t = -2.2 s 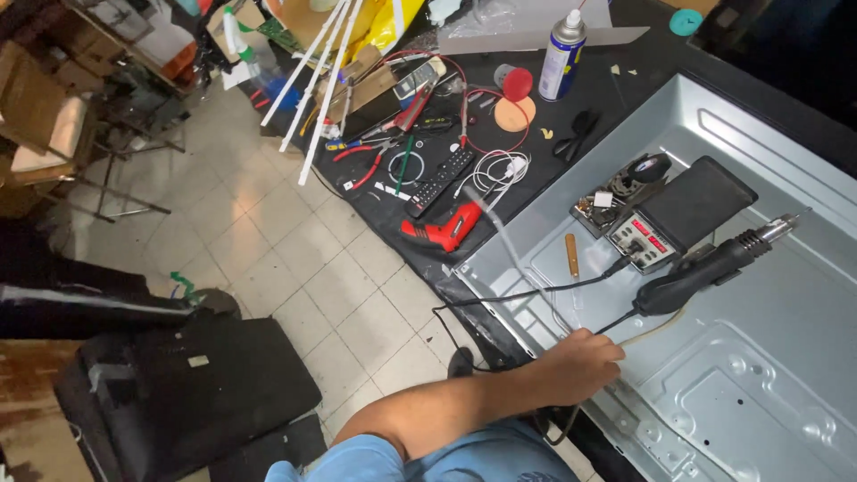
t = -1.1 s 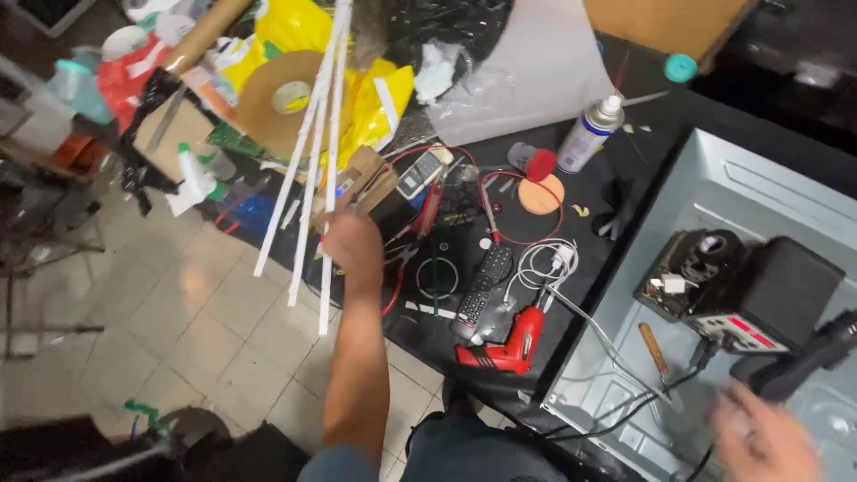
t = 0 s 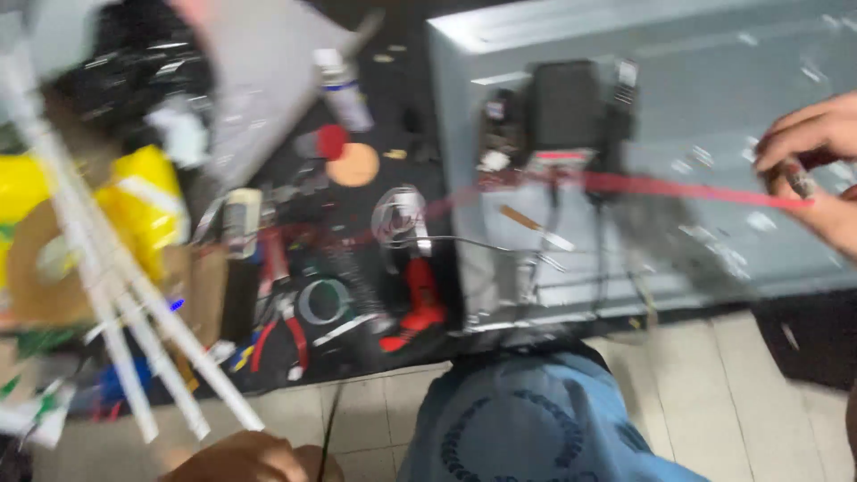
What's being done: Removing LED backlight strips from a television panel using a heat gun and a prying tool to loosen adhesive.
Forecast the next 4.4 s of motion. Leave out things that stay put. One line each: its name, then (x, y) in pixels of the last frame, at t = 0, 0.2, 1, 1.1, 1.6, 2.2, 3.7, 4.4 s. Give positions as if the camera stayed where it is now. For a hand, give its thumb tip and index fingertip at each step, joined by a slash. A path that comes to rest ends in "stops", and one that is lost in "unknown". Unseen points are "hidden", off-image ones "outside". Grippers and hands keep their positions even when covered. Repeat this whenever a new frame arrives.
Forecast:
long white LED backlight strip: (536, 258) (536, 258) (569, 247) (547, 259) (502, 270) (480, 275) stops
red test probe with lead: (799, 181) outside (699, 288) (681, 289) (584, 279) (556, 271) stops
black test probe with lead: (350, 371) (417, 361) (567, 241) (526, 255) (463, 277) (430, 283) (518, 221) (516, 223)
right hand: (762, 173)/(751, 173) outside (723, 278)/(709, 273) (704, 281)/(689, 276) (604, 292)/(592, 285) (571, 281)/(565, 267) (571, 262)/(565, 261) (568, 264)/(561, 260)

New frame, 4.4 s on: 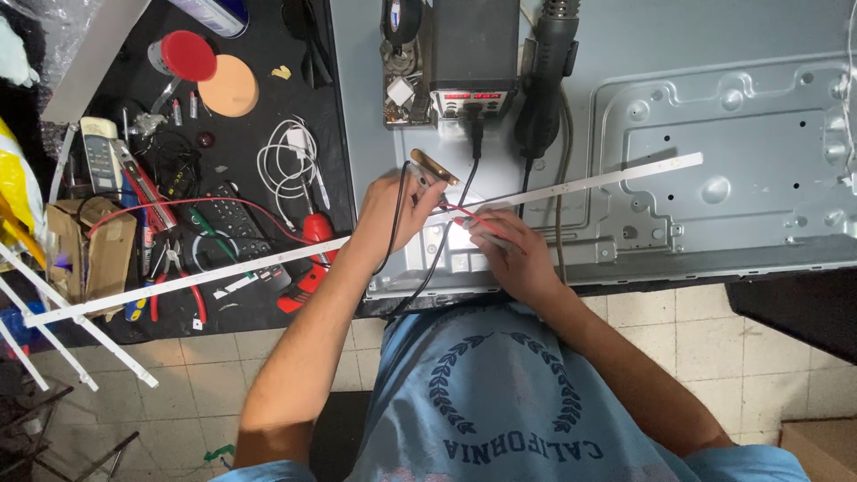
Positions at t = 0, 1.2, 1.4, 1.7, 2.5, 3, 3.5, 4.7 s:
long white LED backlight strip: (375, 237) (375, 237) (375, 237) (375, 237) (379, 228) (459, 190) (762, 345) outside
red test probe with lead: (487, 228) (487, 225) (486, 225) (487, 225) (43, 208) (154, 186) stops
black test probe with lead: (423, 179) (429, 186) (428, 186) (426, 185) outside hidden hidden hidden
left hand: (443, 187)/(425, 203) (448, 188)/(427, 206) (447, 186)/(429, 204) (445, 188)/(429, 203) outside (117, 265)/(60, 235) (435, 389)/(437, 361) outside
right hand: (475, 235)/(468, 230) (478, 234)/(471, 229) (476, 236)/(469, 230) (474, 236)/(470, 230) (373, 248)/(367, 223) (575, 214)/(542, 183) unknown

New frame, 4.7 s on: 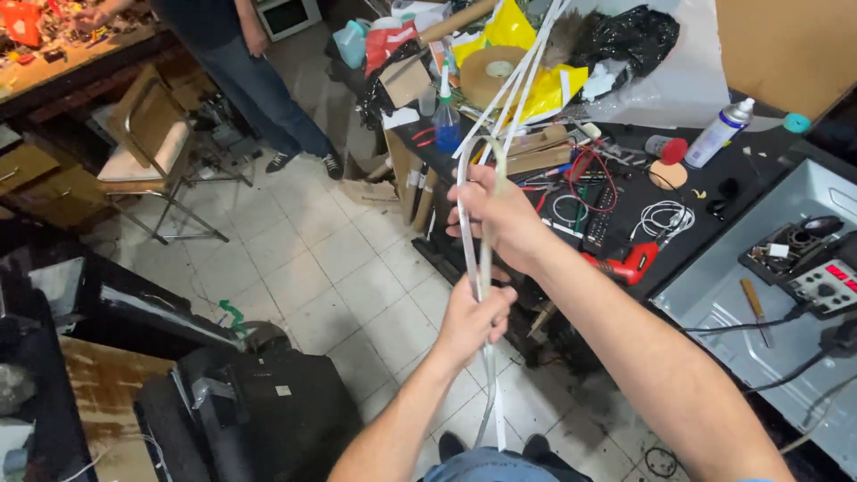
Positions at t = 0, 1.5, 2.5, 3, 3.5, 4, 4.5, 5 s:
long white LED backlight strip: (479, 221) (526, 271) (552, 247) (549, 253) (520, 240) (547, 233) (529, 238) (540, 241)
left hand: (514, 294)/(509, 279) (511, 337)/(524, 335) (507, 384)/(490, 372) (490, 393)/(467, 406) (512, 393)/(506, 399) (495, 361)/(491, 367) (500, 358)/(499, 367) (519, 369)/(519, 398)
right hand: (463, 187)/(457, 173) (550, 161)/(529, 150) (599, 141)/(584, 133) (600, 160)/(583, 150) (501, 358)/(489, 322) (501, 351)/(498, 321) (500, 354)/(493, 325) (512, 346)/(507, 339)

